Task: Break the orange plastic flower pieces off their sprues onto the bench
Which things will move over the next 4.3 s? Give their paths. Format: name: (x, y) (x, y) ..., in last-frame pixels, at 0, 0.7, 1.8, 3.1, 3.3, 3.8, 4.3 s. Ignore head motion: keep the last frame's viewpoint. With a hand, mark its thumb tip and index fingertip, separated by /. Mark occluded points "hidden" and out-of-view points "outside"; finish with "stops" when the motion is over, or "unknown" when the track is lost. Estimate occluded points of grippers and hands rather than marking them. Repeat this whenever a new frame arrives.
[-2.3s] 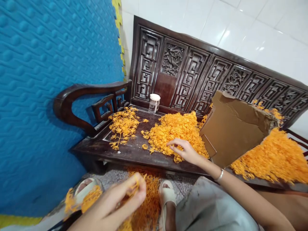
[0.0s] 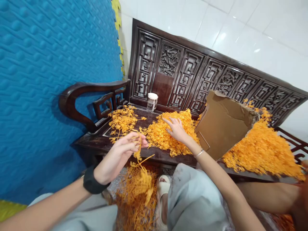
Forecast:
orange plastic flower sprue: (141, 168) (139, 170) (129, 198) (144, 165) (144, 167) (156, 136) (122, 140)
small orange plastic flower piece: hidden (149, 155) (170, 154) hidden hidden hidden hidden
left hand: (143, 145)/(143, 139) (147, 147)/(143, 149) (137, 198)/(127, 212) (146, 134)/(151, 139) (143, 134)/(144, 129) (155, 181)/(174, 169) (144, 140)/(145, 136)
right hand: (166, 128)/(163, 120) (150, 161)/(153, 164) (169, 159)/(174, 163) (147, 160)/(143, 158) (147, 155)/(147, 157) (156, 142)/(153, 133) (149, 171)/(139, 170)

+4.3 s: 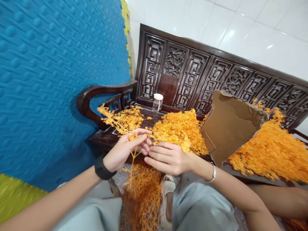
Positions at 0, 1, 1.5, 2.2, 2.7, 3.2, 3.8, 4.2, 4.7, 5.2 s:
orange plastic flower sprue: (131, 136) (134, 172) (139, 168) (146, 163) (145, 171) (144, 160) (140, 149) (150, 145) (153, 143) (159, 160)
left hand: (151, 137)/(152, 134) (141, 184)/(135, 183) unknown
right hand: (155, 166)/(146, 164) (165, 148)/(165, 147) (186, 142)/(188, 147) (173, 128)/(168, 122) (158, 156)/(160, 156) (165, 131)/(170, 137) (154, 113)/(158, 121) (155, 108)/(158, 115) (152, 109)/(154, 114) (162, 102)/(158, 106)

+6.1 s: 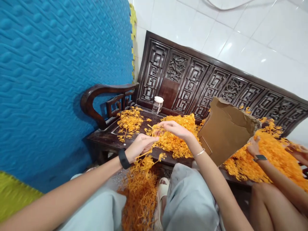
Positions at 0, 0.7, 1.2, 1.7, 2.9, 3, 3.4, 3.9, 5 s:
orange plastic flower sprue: (148, 153) (150, 174) (143, 169) (141, 163) (144, 189) (148, 187) (156, 163) (149, 175) (140, 157)
left hand: (160, 138)/(145, 146) (158, 170)/(142, 178) (149, 167)/(134, 172) (152, 154)/(136, 161) (148, 190)/(131, 202) unknown
right hand: (161, 125)/(154, 131) (195, 116)/(191, 119) (165, 128)/(163, 126) (168, 126)/(165, 119) (161, 192)/(162, 187) (163, 191)/(167, 187) (177, 135)/(175, 144) (173, 113)/(171, 112) (154, 160)/(155, 142)

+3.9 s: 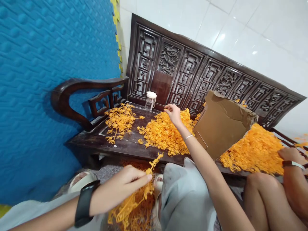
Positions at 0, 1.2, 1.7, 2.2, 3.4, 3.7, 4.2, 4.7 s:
orange plastic flower sprue: (140, 185) (128, 164) (129, 178) (130, 169) (125, 158) (127, 159) (127, 164) (129, 162)
left hand: (152, 177)/(134, 189) (139, 148)/(120, 168) (135, 171)/(110, 188) (134, 167)/(111, 178) (135, 145)/(116, 164) (135, 146)/(116, 166) (133, 154)/(111, 173) unknown
right hand: (166, 110)/(165, 109) (145, 166)/(146, 145) (163, 152)/(163, 159) (165, 117)/(163, 116) (148, 155)/(151, 139) (153, 142)/(153, 139) (165, 132)/(167, 136) (167, 118)/(167, 120)

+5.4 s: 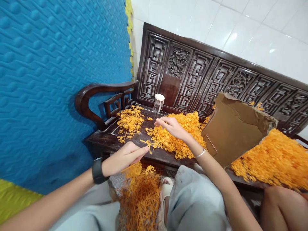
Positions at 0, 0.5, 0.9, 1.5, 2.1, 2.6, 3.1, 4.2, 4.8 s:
orange plastic flower sprue: (141, 159) (139, 154) (137, 164) (132, 160) (134, 157) (140, 155) (124, 156) (129, 135) (142, 144)
left hand: (149, 147)/(133, 163) (143, 145)/(126, 159) (144, 156)/(125, 165) (137, 138)/(128, 153) (136, 134)/(127, 150) (135, 158)/(116, 172) (129, 145)/(110, 164) (123, 129)/(144, 128) (147, 133)/(152, 135)
right hand: (157, 121)/(156, 127) (167, 144)/(166, 147) (175, 140)/(174, 145) (172, 119)/(169, 115) (152, 161)/(153, 160) (180, 134)/(181, 139) (175, 120)/(172, 118) (162, 126)/(157, 122) (151, 134)/(146, 130)

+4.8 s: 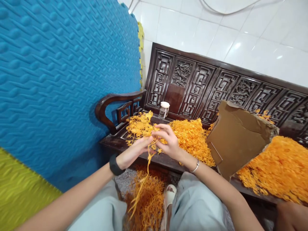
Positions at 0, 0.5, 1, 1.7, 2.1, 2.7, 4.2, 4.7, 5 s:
orange plastic flower sprue: (149, 146) (150, 134) (154, 137) (153, 147) (150, 156) (152, 157) hidden (137, 162) hidden
left hand: (153, 136)/(157, 139) (162, 138)/(159, 143) (159, 142)/(154, 146) (149, 154)/(143, 160) (149, 165)/(140, 167) (147, 156)/(139, 162) unknown
right hand: (157, 138)/(152, 134) (175, 127)/(174, 124) (168, 138)/(170, 131) (169, 151)/(171, 147) (169, 154)/(167, 156) (170, 155)/(174, 156) (124, 170)/(122, 151) (115, 151)/(113, 155) (105, 168)/(103, 172)

